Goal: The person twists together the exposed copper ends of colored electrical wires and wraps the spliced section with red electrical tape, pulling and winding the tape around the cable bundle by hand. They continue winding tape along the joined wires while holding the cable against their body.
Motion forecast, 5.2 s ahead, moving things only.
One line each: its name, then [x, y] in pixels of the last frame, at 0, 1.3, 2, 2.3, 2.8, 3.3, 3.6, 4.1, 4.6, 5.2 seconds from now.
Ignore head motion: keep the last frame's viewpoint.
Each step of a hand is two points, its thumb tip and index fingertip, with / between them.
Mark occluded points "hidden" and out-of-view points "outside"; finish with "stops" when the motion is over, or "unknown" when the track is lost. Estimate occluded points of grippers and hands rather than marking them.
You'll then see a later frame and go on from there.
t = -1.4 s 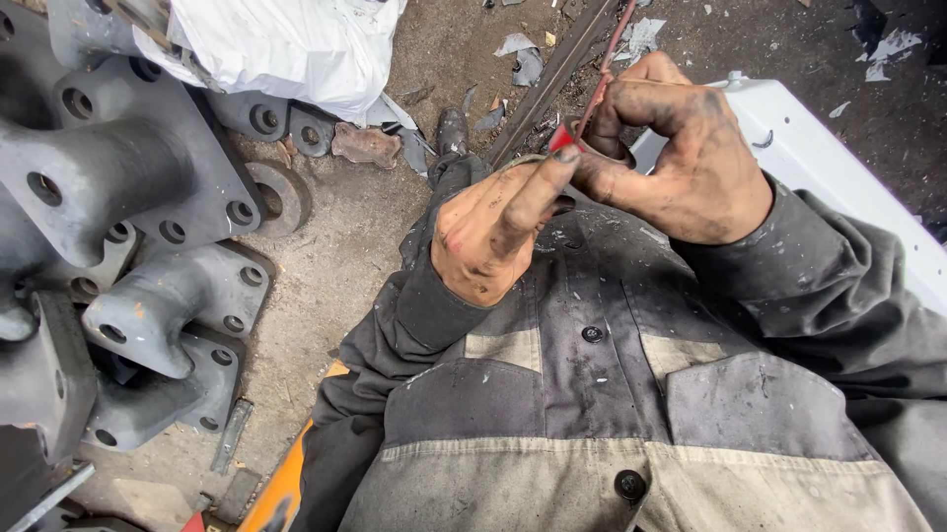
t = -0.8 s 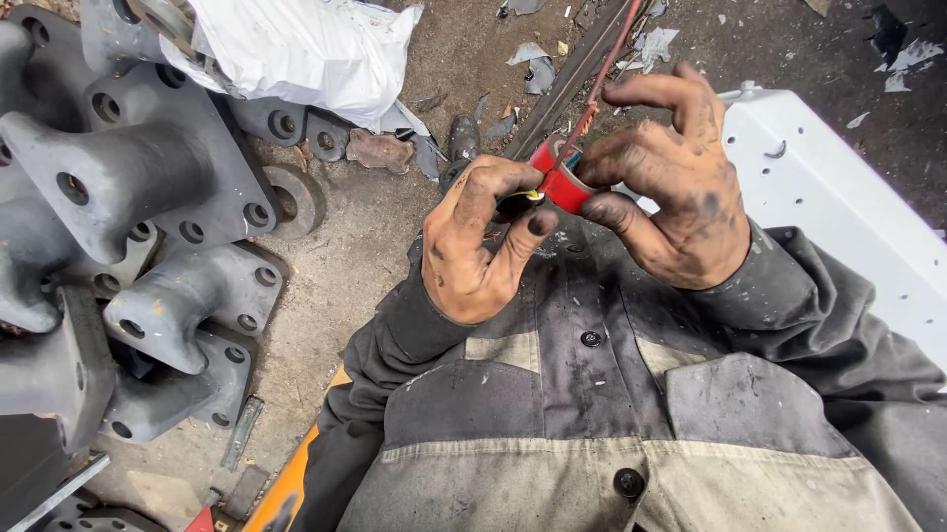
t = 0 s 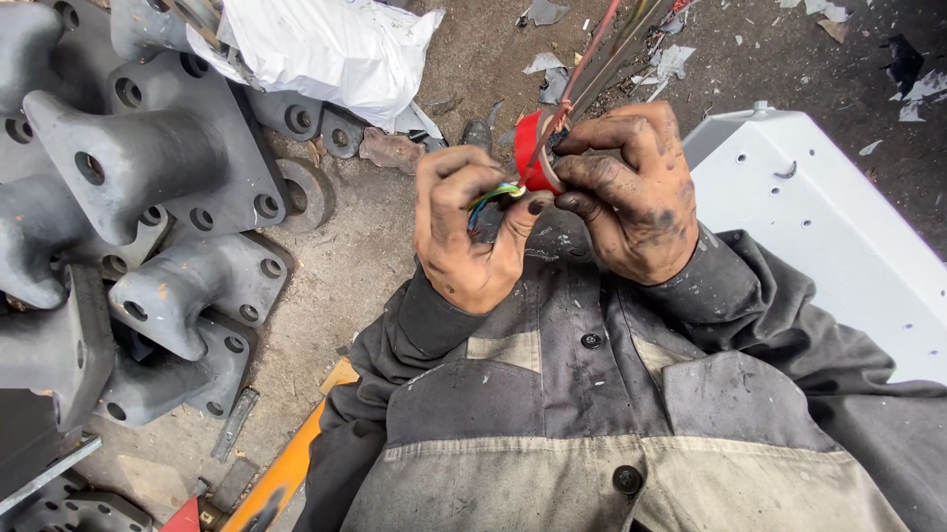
roll of red electrical tape: [539, 152] [473, 166] [516, 256] [590, 231] [522, 160] [490, 161] [452, 141] [597, 241] [553, 241] [471, 240]
spliced grey cable with colored wires: [559, 123] [539, 185] [535, 182] [554, 192] [551, 179] [527, 213] [504, 201] [560, 209] [526, 228] [473, 256]
left hand: [544, 194]/[494, 172] [514, 228]/[503, 193] [494, 201]/[510, 185] [522, 243]/[523, 195] [525, 225]/[509, 207] [524, 231]/[525, 231] [527, 232]/[480, 213] [516, 254]/[519, 231] [517, 223]/[515, 231] [500, 255]/[484, 226]
right hand: [553, 187]/[555, 166] [491, 198]/[498, 149] [549, 321]/[559, 278] [609, 286]/[603, 224] [554, 186]/[544, 165] [496, 182]/[527, 135] [485, 170]/[491, 145] [626, 226]/[611, 225] [496, 192]/[478, 131] [515, 270]/[451, 183]

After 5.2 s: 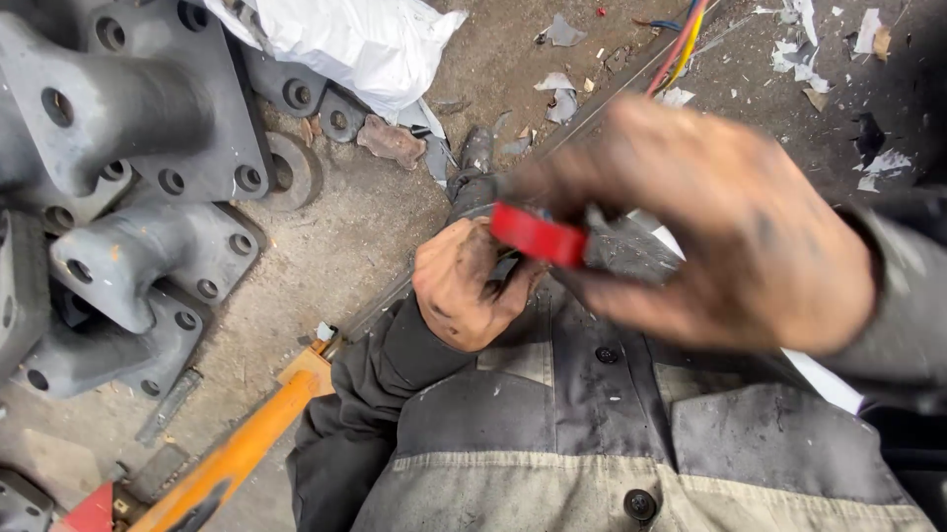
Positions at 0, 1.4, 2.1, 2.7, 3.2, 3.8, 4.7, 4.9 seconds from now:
roll of red electrical tape: [539, 235] [498, 170] [598, 243] [543, 170] [587, 281] [557, 177] [605, 282] [625, 254]
spliced grey cable with colored wires: [511, 254] [536, 217] [567, 223] [560, 231] [562, 229] [570, 220] [579, 240] [609, 232]
left hand: [536, 257]/[529, 225] [530, 209]/[519, 227] [535, 275]/[541, 242] [540, 234]/[548, 239] [527, 271]/[529, 216] [545, 224]/[545, 242] [562, 272]/[568, 242] [593, 281]/[596, 222]
right hand: [577, 271]/[530, 174] [520, 189]/[442, 96] [619, 275]/[617, 246] [519, 213]/[593, 166] [619, 330]/[625, 285] [622, 234]/[635, 209] [611, 355]/[630, 290] [632, 286]/[638, 262]

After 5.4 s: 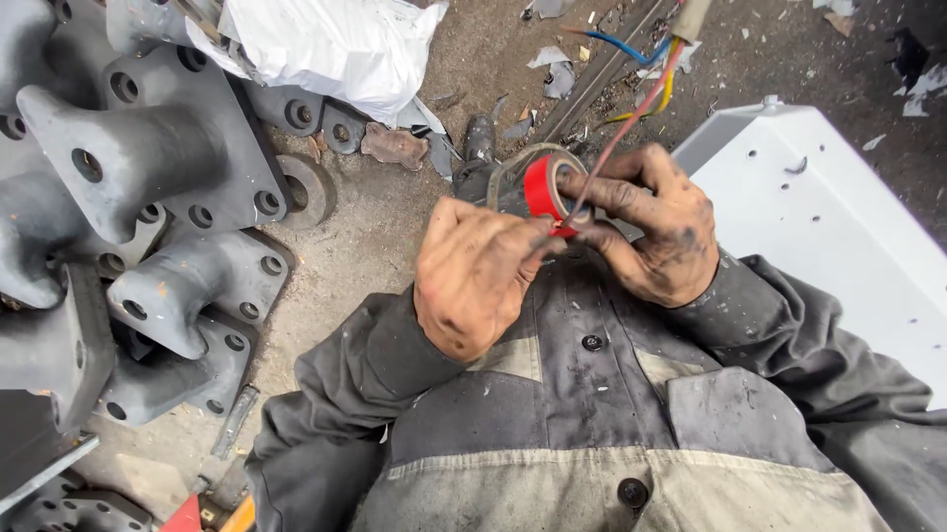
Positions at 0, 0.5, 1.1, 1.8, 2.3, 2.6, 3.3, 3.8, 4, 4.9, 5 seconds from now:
roll of red electrical tape: [552, 188] [478, 191] [533, 272] [518, 239] [637, 278] [604, 233] [498, 211] [546, 165] [543, 152] [609, 220] [621, 177]
spliced grey cable with colored wires: [568, 220] [616, 64] [552, 207] [623, 120] [603, 230] [589, 213] [555, 245] [559, 219] [568, 209] [643, 251] [635, 220]
left hand: [555, 238]/[548, 220] [508, 244]/[513, 234] [514, 261]/[503, 197] [566, 251]/[577, 224] [604, 256]/[575, 251] [585, 226]/[569, 214] [546, 264]/[559, 245] [553, 248]/[564, 237] [561, 237]/[559, 222] [631, 271]/[652, 263] [627, 253]/[641, 246]
right hand: [576, 225]/[572, 179] [487, 214]/[511, 169] [577, 324]/[576, 294] [543, 282]/[555, 260] [662, 324]/[664, 293] [629, 264]/[630, 240] [561, 201]/[514, 187] [640, 193]/[669, 176] [517, 191]/[602, 104] [642, 229]/[659, 187] [689, 231]/[697, 199]

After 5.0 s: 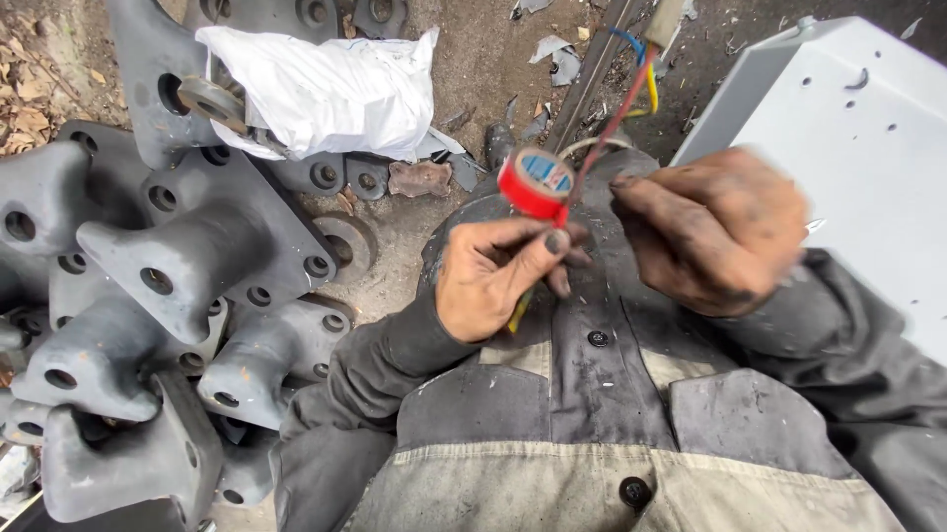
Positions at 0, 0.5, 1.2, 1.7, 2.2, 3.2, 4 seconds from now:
roll of red electrical tape: [537, 180] [500, 152] [482, 181] [557, 186] [450, 176] [564, 230] [467, 187]
spliced grey cable with colored wires: [562, 216] [535, 237] [524, 201] [479, 209] [492, 216] [534, 198] [495, 215]
left hand: [560, 249]/[579, 237] [532, 215]/[527, 231] [519, 232]/[538, 209] [470, 232]/[494, 225] [495, 242]/[512, 223] [525, 221]/[525, 201] [487, 248]/[486, 236]
right hand: [605, 215]/[606, 183] [512, 179]/[535, 132] [553, 179]/[556, 146] [549, 205]/[560, 170] [545, 198]/[541, 163] [587, 274]/[582, 235] [497, 213]/[495, 179]

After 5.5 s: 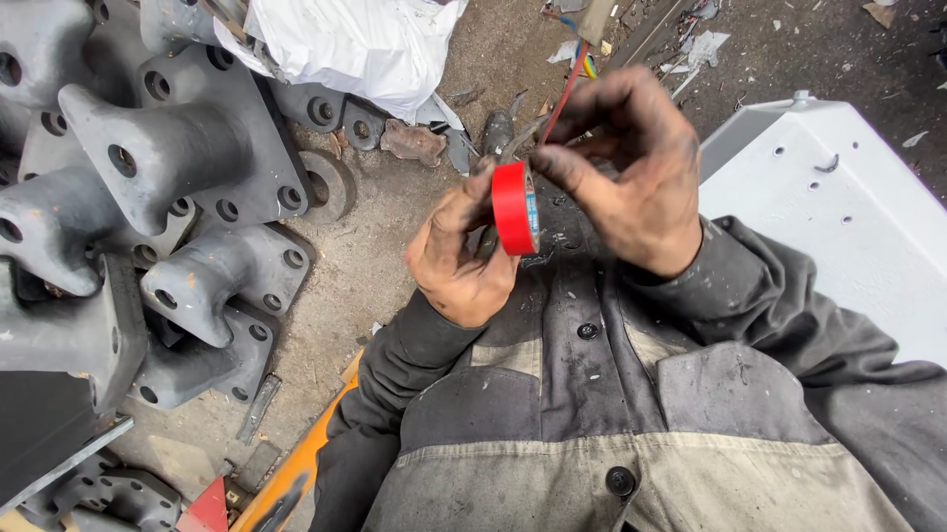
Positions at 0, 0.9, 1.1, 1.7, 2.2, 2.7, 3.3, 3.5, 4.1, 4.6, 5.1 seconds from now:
roll of red electrical tape: [515, 208] [726, 243] [847, 262] [879, 312] [761, 225] [910, 208] [671, 178] [750, 184] [831, 166] [841, 191] [902, 230]
spliced grey cable with colored wires: [542, 145] [760, 196] [865, 252] [848, 265] [911, 206] [922, 251] [797, 171] [944, 178] [881, 244] [899, 172] outside
left hand: [527, 225]/[475, 168] [768, 225]/[746, 203] [895, 249]/[894, 227] outside outside [946, 228]/outside [923, 177]/outside outside [902, 209]/outside outside outside
right hand: [548, 158]/[576, 123] [697, 291]/[728, 264] [791, 313]/[833, 270] [819, 219]/[771, 188] [770, 201]/[852, 211] [922, 219]/[916, 131] [732, 166]/[746, 138] [726, 219]/[830, 212] [832, 151]/[809, 101] [777, 188]/[874, 175] [859, 240]/outside

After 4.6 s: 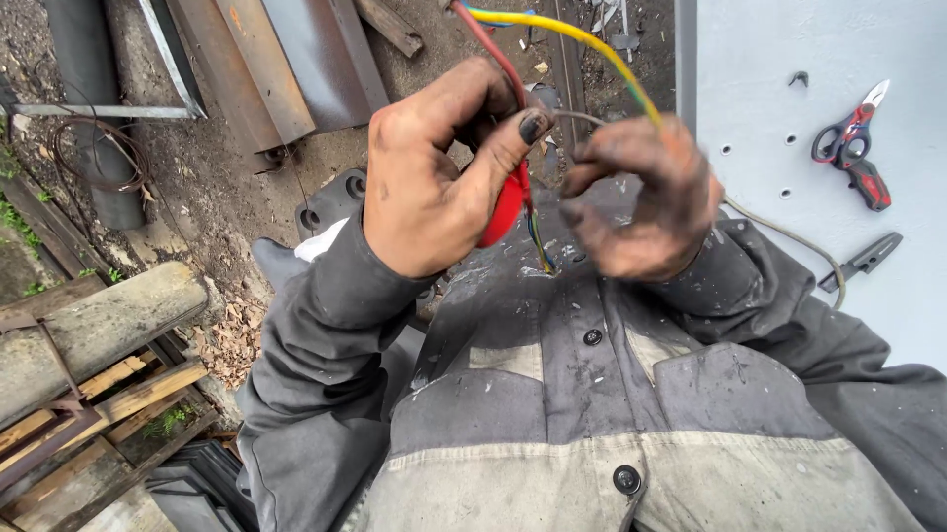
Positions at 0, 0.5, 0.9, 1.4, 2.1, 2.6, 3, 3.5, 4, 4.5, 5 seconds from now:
roll of red electrical tape: [505, 208] [646, 158] [531, 228] [517, 245] [676, 218] [543, 263] [538, 232] [667, 178] [585, 259] [649, 160] [545, 250]
spliced grey cable with colored wires: [524, 174] [582, 167] [556, 213] [527, 190] [585, 223] [566, 226] [553, 183] [581, 206] [563, 207] [575, 197] [546, 211]
left hand: [536, 129]/[524, 123] [553, 162]/[551, 154] [557, 171]/[559, 163] [519, 146]/[506, 147] [579, 228]/[561, 220] [566, 193]/[560, 177] [548, 158]/[541, 148] [573, 205]/[554, 199] [552, 178]/[550, 141] [555, 197]/[540, 184] [538, 176]/[531, 151]
right hand: [564, 194]/[596, 146] [618, 190]/[664, 103] [540, 230]/[539, 245] [530, 242]/[550, 219] [654, 259]/[670, 166] [555, 243]/[547, 252] [562, 234]/[566, 208] [638, 192]/[665, 147] [580, 209]/[556, 153] [618, 165]/[661, 114] [558, 242]/[514, 193]

